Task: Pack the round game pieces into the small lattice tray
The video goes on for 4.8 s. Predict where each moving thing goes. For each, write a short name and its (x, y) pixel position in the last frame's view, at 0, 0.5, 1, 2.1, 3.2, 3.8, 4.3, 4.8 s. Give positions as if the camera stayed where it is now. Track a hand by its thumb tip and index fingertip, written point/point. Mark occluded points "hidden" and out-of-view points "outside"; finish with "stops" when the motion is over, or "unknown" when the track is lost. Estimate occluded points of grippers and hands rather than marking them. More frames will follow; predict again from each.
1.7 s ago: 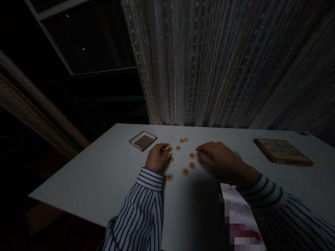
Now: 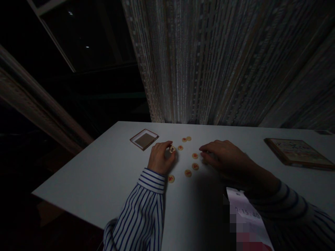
round wooden game piece with black character: (172, 149) (174, 149) (178, 149) (193, 151) (233, 156) (230, 154) (228, 161) (230, 164)
left hand: (173, 152)/(172, 143) (175, 152)/(174, 142) (178, 153)/(177, 144) (196, 156)/(194, 149) (234, 160)/(234, 152) (234, 158)/(232, 151) (231, 167)/(228, 157) (235, 170)/(231, 161)
right hand: (203, 154)/(199, 152) (205, 155)/(201, 152) (226, 163)/(221, 163) (256, 168)/(248, 167) (265, 167)/(255, 164) (263, 166)/(253, 165) (253, 169)/(244, 166) (247, 171)/(239, 168)

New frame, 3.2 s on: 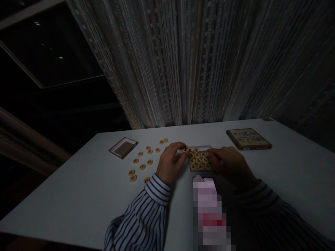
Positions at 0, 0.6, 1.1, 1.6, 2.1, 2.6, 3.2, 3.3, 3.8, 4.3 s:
round wooden game piece with black character: (187, 150) (188, 149) (190, 155) (191, 157) (194, 158) (196, 157) (195, 157) (195, 156) (203, 152) (207, 150)
left hand: (187, 153)/(186, 146) (191, 152)/(189, 146) (192, 159)/(189, 152) (194, 162)/(191, 155) (197, 163)/(194, 156) (192, 159)/(195, 155) (193, 160)/(194, 157) (193, 160)/(194, 157) (188, 161)/(190, 157) (190, 165)/(191, 160)
right hand: (211, 154)/(207, 154) (210, 154)/(207, 155) (205, 157)/(202, 157) (202, 160)/(199, 159) (200, 163)/(196, 159) (200, 162)/(195, 157) (197, 163)/(195, 160) (197, 163)/(195, 159) (204, 157)/(202, 151) (208, 153)/(208, 148)

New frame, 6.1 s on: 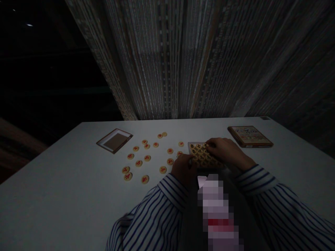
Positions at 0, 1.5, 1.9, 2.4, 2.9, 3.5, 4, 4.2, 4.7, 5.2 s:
left hand: (192, 162)/(194, 157) (192, 162)/(194, 157) (192, 163)/(194, 157) (192, 163)/(194, 157) (192, 163)/(195, 157) (188, 156)/(188, 150) (169, 125)/(169, 122) (166, 127)/(165, 123) (166, 133)/(166, 132) (167, 131)/(166, 131)
right hand: (207, 146)/(206, 145) (208, 146)/(205, 146) (208, 147)/(205, 147) (206, 146)/(204, 146) (207, 146)/(204, 146) (216, 135)/(212, 134) (206, 124)/(201, 124) (197, 124)/(193, 124) (189, 127)/(186, 126) (190, 126)/(186, 125)

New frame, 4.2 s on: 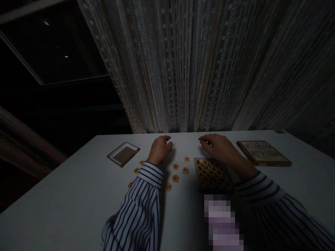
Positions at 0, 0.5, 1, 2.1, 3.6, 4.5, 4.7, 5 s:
round wooden game piece with black character: hidden hidden hidden (173, 132) (186, 135) (194, 136) (200, 138) (202, 141)
left hand: (171, 143)/(170, 138) (171, 148)/(172, 146) (172, 146)/(172, 145) (175, 133)/(174, 129) (187, 133)/(189, 132) (193, 136)/(192, 134) (199, 139)/(198, 137) (202, 143)/(202, 140)
right hand: (202, 141)/(198, 140) (194, 143)/(191, 142) (194, 143)/(191, 141) (197, 138)/(194, 137) (188, 142)/(185, 132) (196, 142)/(194, 135) (200, 143)/(198, 136) (202, 147)/(201, 140)

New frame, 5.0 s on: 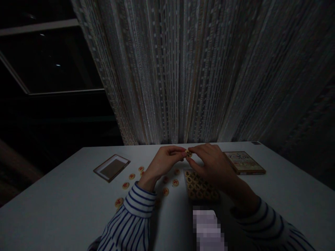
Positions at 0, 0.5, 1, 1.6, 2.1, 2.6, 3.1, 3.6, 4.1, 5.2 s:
round wooden game piece with black character: (188, 153) (189, 156) (188, 164) (196, 179) (199, 182) (201, 187) (202, 188) hidden hidden (201, 185)
left hand: (188, 155)/(189, 153) (188, 156)/(190, 155) (189, 165)/(187, 161) (196, 177)/(195, 174) (198, 185)/(198, 182) (200, 187)/(205, 185) (203, 189)/(203, 186) (203, 189)/(206, 187) (204, 192)/(205, 186) (202, 188)/(201, 183)
right hand: (189, 158)/(188, 152) (194, 165)/(193, 153) (209, 173)/(206, 163) (216, 179)/(212, 176) (208, 194)/(203, 185) (206, 197)/(199, 186) (204, 196)/(201, 191) (204, 195)/(205, 191) (205, 194)/(207, 192) (207, 193)/(201, 185)

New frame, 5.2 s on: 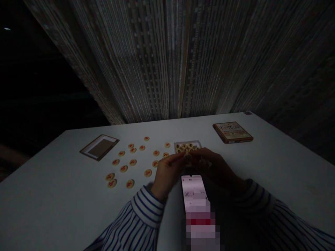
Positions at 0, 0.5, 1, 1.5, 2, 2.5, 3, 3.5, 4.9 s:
round wooden game piece with black character: (188, 155) (188, 154) (188, 154) (201, 144) (198, 140) (197, 141) (196, 144) stops
left hand: (188, 157)/(188, 154) (187, 157)/(188, 154) (187, 157)/(187, 155) (175, 154)/(177, 153) (176, 158)/(177, 155) (175, 159)/(177, 155) (175, 160)/(176, 155) stops
right hand: (193, 162)/(187, 155) (191, 163)/(185, 156) (190, 162)/(188, 156) (202, 149)/(200, 141) (198, 143)/(197, 139) (197, 144)/(196, 140) (196, 145)/(196, 142) stops

